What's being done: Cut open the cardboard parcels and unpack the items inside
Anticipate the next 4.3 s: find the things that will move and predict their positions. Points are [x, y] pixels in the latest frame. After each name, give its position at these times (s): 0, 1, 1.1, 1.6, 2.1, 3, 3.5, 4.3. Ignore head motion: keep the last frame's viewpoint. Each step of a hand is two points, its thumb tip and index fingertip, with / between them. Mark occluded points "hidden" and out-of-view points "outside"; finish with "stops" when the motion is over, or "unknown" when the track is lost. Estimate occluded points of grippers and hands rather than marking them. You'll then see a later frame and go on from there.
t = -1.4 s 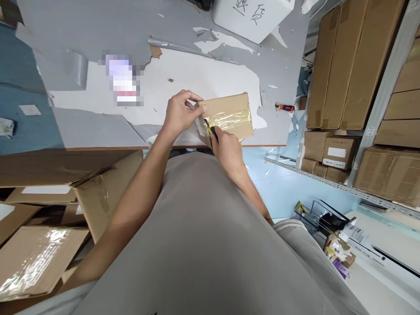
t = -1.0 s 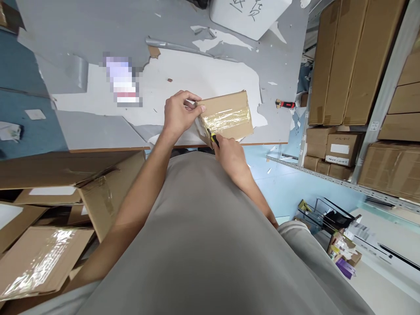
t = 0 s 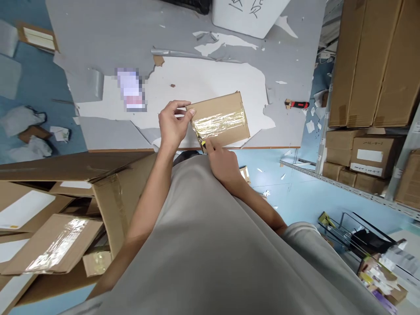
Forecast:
small taped cardboard box: [219, 122] [223, 127] [220, 125] [218, 122] [206, 115] [202, 116] stops
yellow and black utility knife: [204, 144] [254, 138] [251, 135] [251, 129] [238, 126] [238, 120] [238, 129] [236, 124]
left hand: [195, 108]/[190, 104] [205, 115]/[199, 102] [203, 122]/[197, 102] [200, 120]/[196, 102] [217, 112]/[217, 98] [233, 124]/[237, 107] stops
right hand: [214, 151]/[207, 140] [250, 136]/[246, 138] [249, 134]/[243, 139] [248, 129]/[243, 132] [237, 126]/[232, 124] [235, 122]/[237, 111] [241, 137]/[242, 129] [237, 130]/[238, 122]

